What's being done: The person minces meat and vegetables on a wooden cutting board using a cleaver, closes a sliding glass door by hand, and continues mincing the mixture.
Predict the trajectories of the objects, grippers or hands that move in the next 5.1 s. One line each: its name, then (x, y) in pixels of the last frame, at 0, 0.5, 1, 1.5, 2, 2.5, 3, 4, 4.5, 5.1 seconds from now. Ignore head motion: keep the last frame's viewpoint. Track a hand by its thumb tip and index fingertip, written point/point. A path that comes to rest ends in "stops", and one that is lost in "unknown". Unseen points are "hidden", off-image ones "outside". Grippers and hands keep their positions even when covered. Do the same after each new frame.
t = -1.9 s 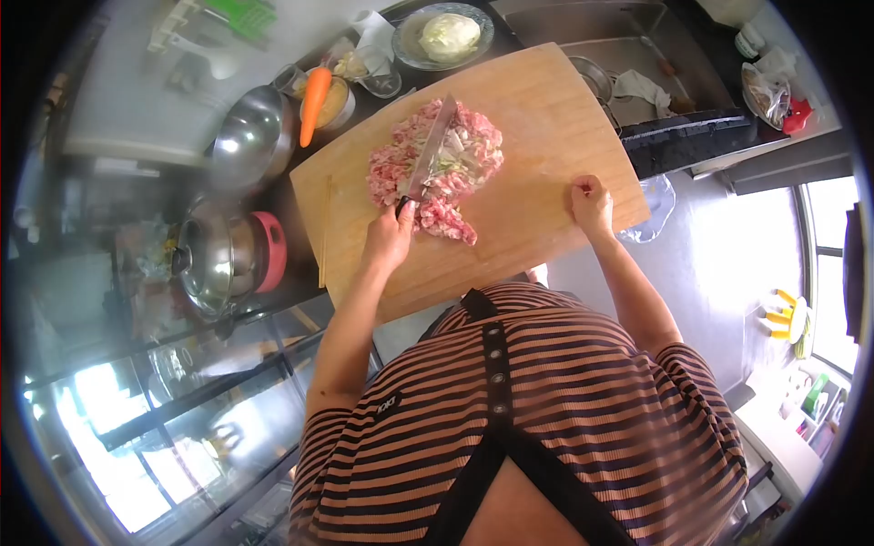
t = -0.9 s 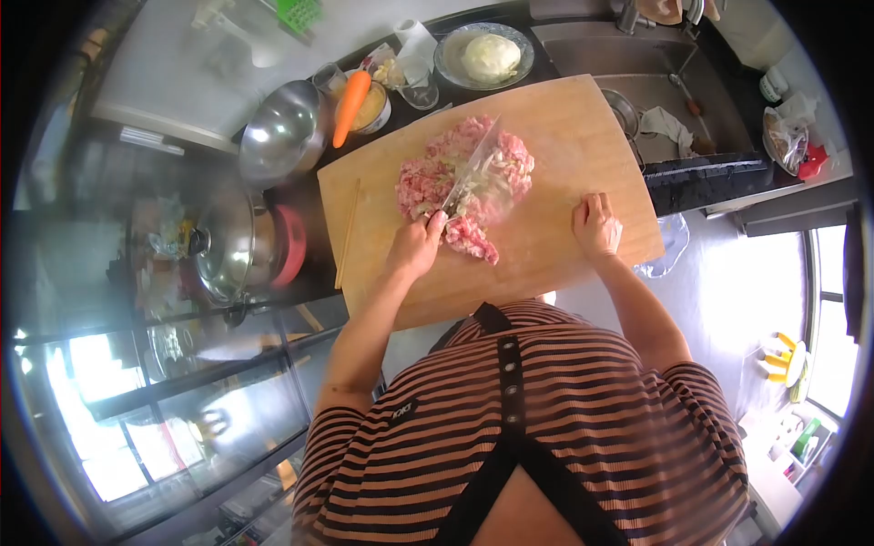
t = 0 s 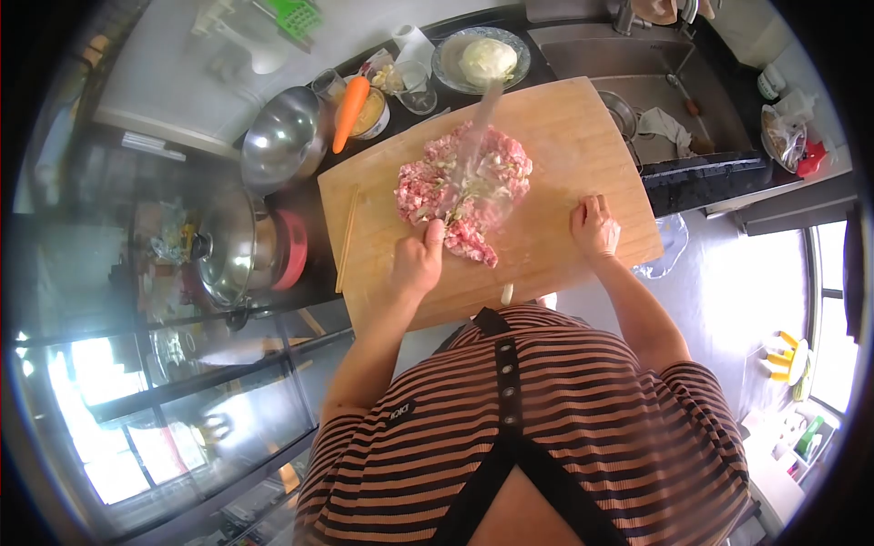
steel cleaver with black handle: (470, 150) (464, 180) (448, 151) (456, 173) (465, 175) (501, 185) (532, 180) (549, 241) (526, 208) (463, 158)
left hand: (439, 223)/(439, 233) (436, 222)/(431, 238) (422, 216)/(429, 236) (438, 216)/(431, 228) (446, 217)/(435, 231) (481, 238)/(487, 235) (381, 262)/(371, 254) stops
right hand: (581, 205)/(584, 203) (508, 297)/(502, 292) (491, 198)/(494, 196) (562, 195)/(564, 195) (561, 193)/(563, 194) (512, 201)/(505, 206) (560, 232)/(555, 216) (598, 223)/(578, 214) (575, 187)/(556, 179) (517, 168)/(522, 162)

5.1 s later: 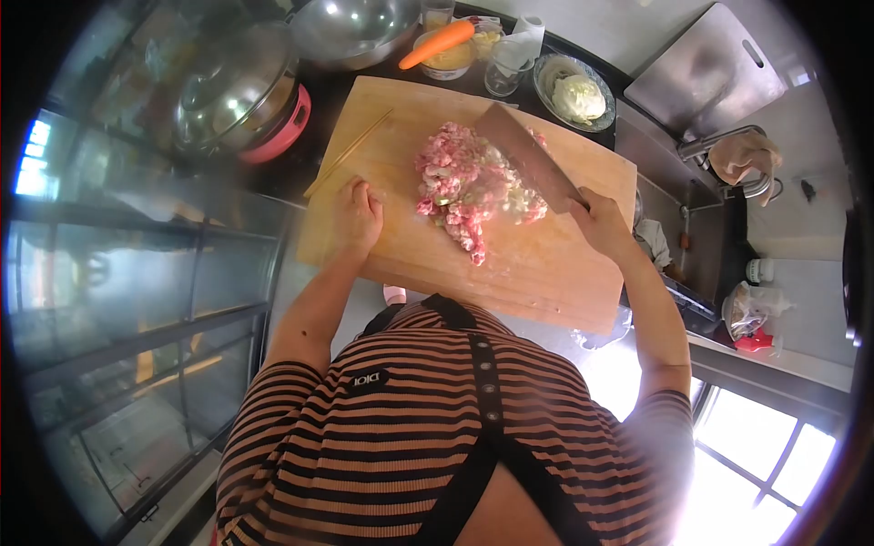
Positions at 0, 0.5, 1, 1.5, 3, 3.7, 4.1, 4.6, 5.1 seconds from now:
steel cleaver with black handle: (530, 160) (507, 150) (515, 119) (492, 154) (511, 138) (504, 141) (523, 123) (601, 223) (582, 305)
right hand: (571, 202)/(573, 199) (529, 187)/(535, 192) (526, 177)/(534, 184) (511, 189)/(520, 193) (528, 174)/(534, 184) (524, 178)/(532, 182) (530, 181)/(536, 181) (594, 251)/(590, 266) (568, 327)/(556, 340)

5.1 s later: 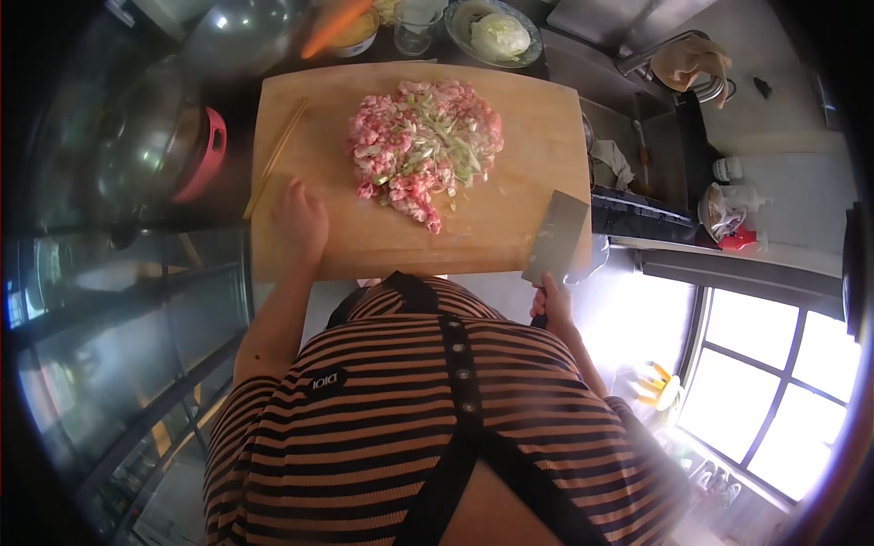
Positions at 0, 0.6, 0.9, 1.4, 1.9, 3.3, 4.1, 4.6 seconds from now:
steel cleaver with black handle: (554, 244) (516, 197) (497, 164) (425, 123) (423, 107) (424, 112) (431, 84) (434, 112)
right hand: (547, 270)/(538, 286) (496, 215)/(486, 228) (474, 188)/(465, 201) (452, 171)/(466, 179) (449, 147)/(460, 147) (453, 147)/(463, 151) (457, 140)/(469, 145) (459, 144)/(470, 146)

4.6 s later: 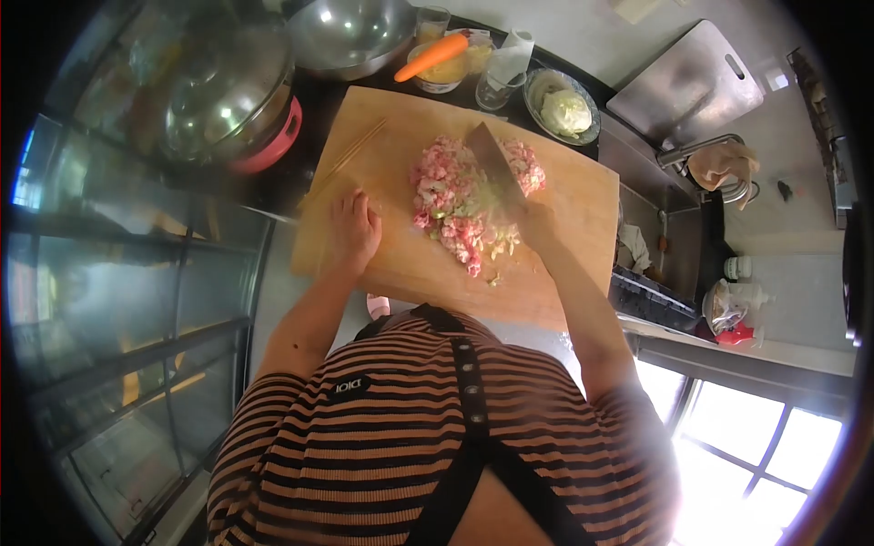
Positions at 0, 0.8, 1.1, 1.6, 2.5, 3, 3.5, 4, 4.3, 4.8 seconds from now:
steel cleaver with black handle: (497, 167) (512, 144) (508, 153) (493, 176) (501, 156) (507, 166) (545, 154) (566, 204) (554, 190) (523, 163)
right hand: (513, 201)/(520, 206) (521, 196)/(525, 206) (517, 204)/(523, 211) (505, 217)/(511, 222) (506, 210)/(514, 214) (524, 203)/(533, 211) (557, 199)/(560, 204) (569, 227)/(571, 241) (557, 216)/(560, 230) (555, 198)/(561, 195)

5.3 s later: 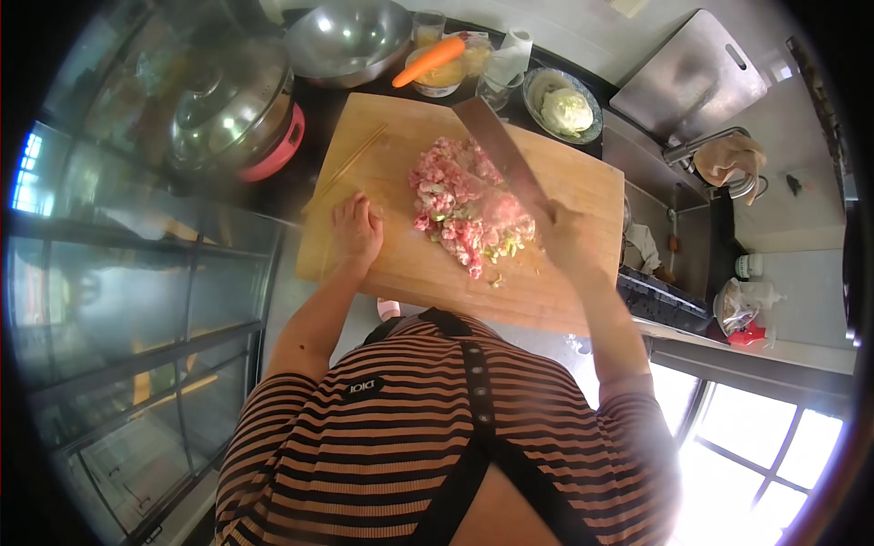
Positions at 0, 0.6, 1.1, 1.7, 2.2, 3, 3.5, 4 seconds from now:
steel cleaver with black handle: (504, 160) (496, 180) (494, 146) (481, 178) (490, 134) (492, 127) (490, 174) (510, 136)
right hand: (531, 210)/(538, 218) (520, 214)/(529, 219) (521, 192)/(528, 204) (502, 207)/(515, 211) (513, 181)/(524, 190) (509, 180)/(515, 184) (511, 210)/(522, 214) (523, 195)/(534, 202)

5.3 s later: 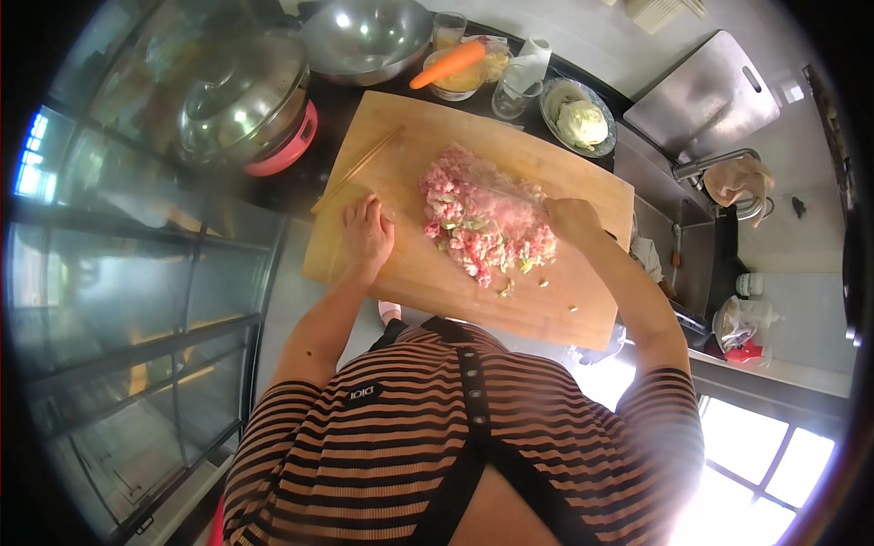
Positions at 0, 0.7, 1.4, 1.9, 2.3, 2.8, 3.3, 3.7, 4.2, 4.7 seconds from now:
steel cleaver with black handle: (511, 199) (504, 152) (491, 182) (517, 145) (509, 160) (513, 204) (502, 191) (509, 188) (527, 151) (505, 194)
right hand: (541, 213)/(554, 212) (530, 207)/(533, 207) (521, 220)/(531, 224) (545, 169)/(554, 170) (540, 187)/(551, 189) (547, 227)/(554, 226) (532, 224)/(541, 225) (539, 221)/(550, 226) (542, 209)/(549, 216) (527, 230)/(537, 237)

